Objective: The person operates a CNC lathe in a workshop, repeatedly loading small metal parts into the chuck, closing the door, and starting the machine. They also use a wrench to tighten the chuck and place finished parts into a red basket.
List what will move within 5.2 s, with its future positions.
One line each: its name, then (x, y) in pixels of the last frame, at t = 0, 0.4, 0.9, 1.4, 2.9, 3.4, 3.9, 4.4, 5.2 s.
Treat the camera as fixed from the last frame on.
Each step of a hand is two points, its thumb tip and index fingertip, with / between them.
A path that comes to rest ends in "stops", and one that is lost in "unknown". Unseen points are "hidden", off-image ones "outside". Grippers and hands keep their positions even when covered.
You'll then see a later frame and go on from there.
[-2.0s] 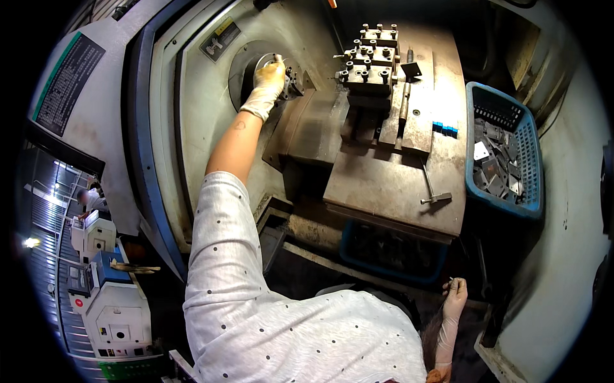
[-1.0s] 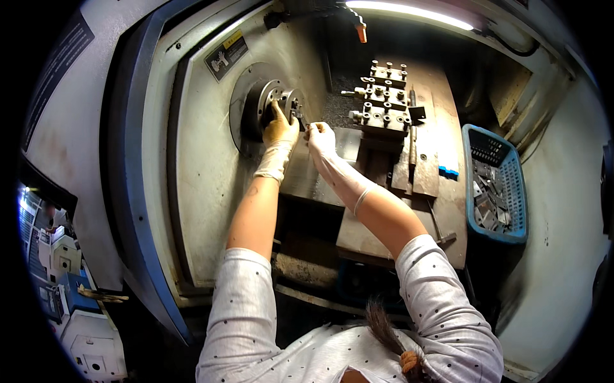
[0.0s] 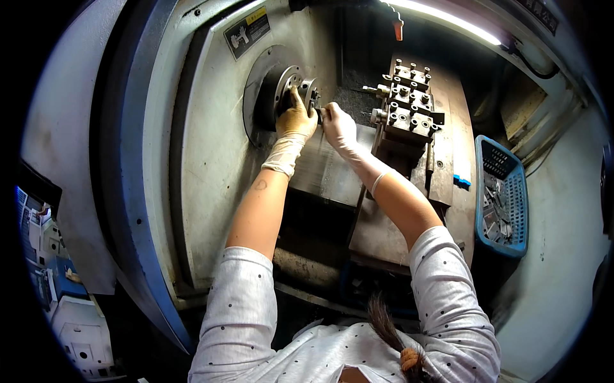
T-handle chuck wrench: (323, 113) (326, 103) (317, 130) (306, 84) (341, 64) (333, 64) (335, 62) (336, 53) (395, 228)
round steel fixture chuck: (294, 95) (295, 93) (292, 93) (291, 94) (300, 94) (296, 96) (295, 93) (300, 92) (288, 114)
left hand: (313, 110)/(291, 85) (316, 110)/(294, 83) (316, 109)/(292, 84) (316, 113)/(294, 92) (318, 78)/(316, 75) (311, 95)/(309, 82) (314, 87)/(313, 77) (316, 89)/(313, 78) (191, 320)/(155, 320)
right hand: (323, 111)/(326, 111) (326, 106)/(330, 98) (323, 130)/(323, 116) (315, 73)/(311, 70) (346, 51)/(341, 56) (332, 54)/(328, 58) (341, 46)/(335, 56) (329, 39)/(324, 49) (400, 246)/(400, 234)

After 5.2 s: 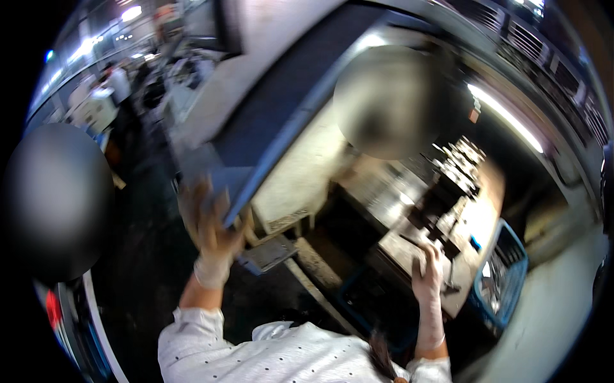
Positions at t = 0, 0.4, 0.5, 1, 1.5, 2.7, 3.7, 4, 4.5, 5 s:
left hand: (259, 199)/(239, 173) (236, 97)/(195, 63) (240, 98)/(203, 65) (120, 337)/(104, 328) unknown
right hand: (417, 258)/(422, 247) (380, 318)/(380, 312) (376, 318)/(374, 312) (208, 312)/(209, 314) (94, 354)/(95, 355) unknown

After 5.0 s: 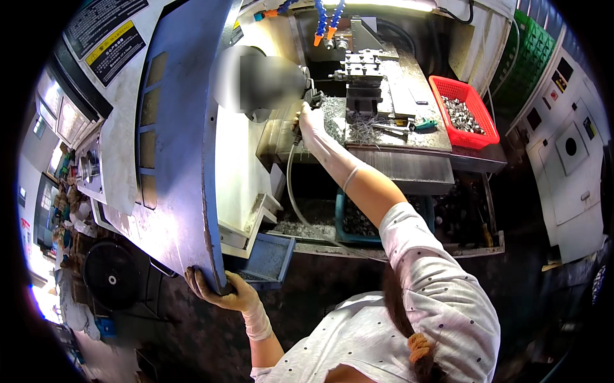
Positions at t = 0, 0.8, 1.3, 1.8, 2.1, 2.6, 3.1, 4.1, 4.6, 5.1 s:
green air blow gun: (300, 123) (468, 191) hidden hidden hidden hidden hidden hidden hidden hidden
small dark metal blank: hidden hidden hidden (395, 213) (318, 162) (309, 82) (307, 80) (302, 77) (303, 74) (300, 72)
left hand: (217, 279)/(192, 276) (211, 269)/(184, 275) (207, 273)/(176, 278) (213, 283)/(183, 285) (212, 284)/(187, 287) (218, 281)/(194, 284) (219, 285)/(195, 286) (81, 186)/(77, 164) (81, 170)/(82, 155) (249, 350)/(241, 338)
right hand: (302, 101)/(299, 109) (476, 186)/(464, 182) (391, 212)/(388, 204) (386, 203)/(385, 202) (312, 170)/(309, 166) (310, 77)/(311, 77) (308, 79)/(309, 79) (298, 77)/(308, 74) (300, 77)/(311, 72) (373, 271)/(365, 263)

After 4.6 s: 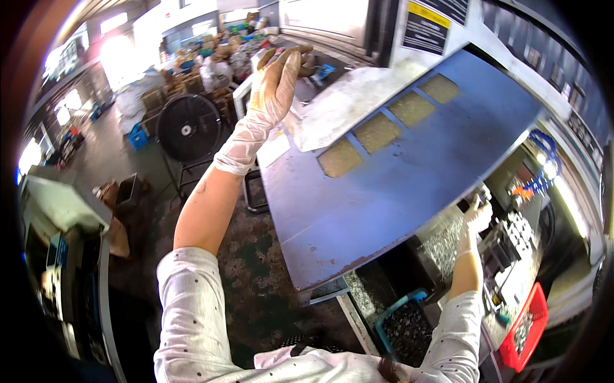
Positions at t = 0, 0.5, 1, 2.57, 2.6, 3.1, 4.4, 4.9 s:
small dark metal blank: (483, 197) (494, 205) hidden hidden hidden hidden hidden hidden
left hand: (303, 60)/(311, 51) (207, 296)/(215, 285) outside unknown
right hand: (476, 195)/(485, 200) (372, 370)/(374, 360) unknown

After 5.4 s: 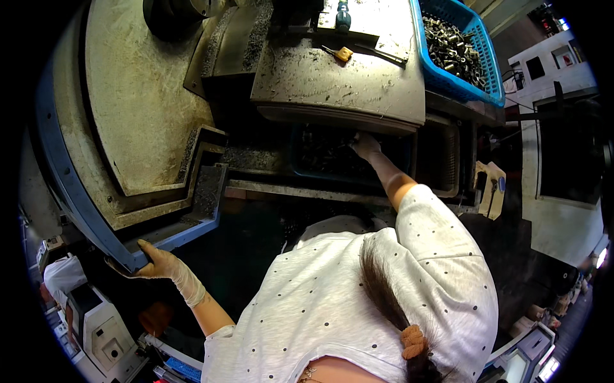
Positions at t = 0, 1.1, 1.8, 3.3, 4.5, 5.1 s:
dark lathe jaw chuck: (187, 8) (187, 8) outside outside stops
small metal sleeve blank: (351, 143) outside outside stops
green-handled screwdriver: (342, 14) (342, 14) hidden outside outside outside
left hand: (136, 240)/(111, 260) (154, 249)/(129, 265) (153, 244)/(125, 259) (153, 249)/(131, 269) (124, 282)/(109, 273) unknown
right hand: (348, 144)/(354, 140) outside outside outside outside outside

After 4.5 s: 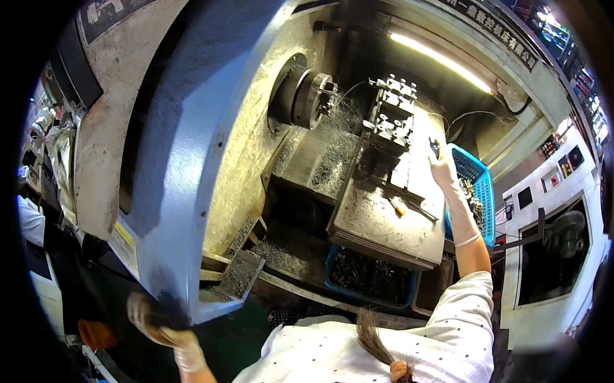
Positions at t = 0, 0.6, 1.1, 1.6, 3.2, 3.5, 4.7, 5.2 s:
green-handled screwdriver: (434, 145) (384, 86) (431, 123) (414, 177) hidden hidden hidden hidden
left hand: (160, 323)/(138, 302) (87, 168)/(60, 147) (83, 176)/(56, 162) (82, 162)/(48, 151) unknown
right hand: (430, 146)/(435, 132) (387, 86)/(386, 83) (422, 131)/(427, 119) (249, 297)/(245, 275) unknown

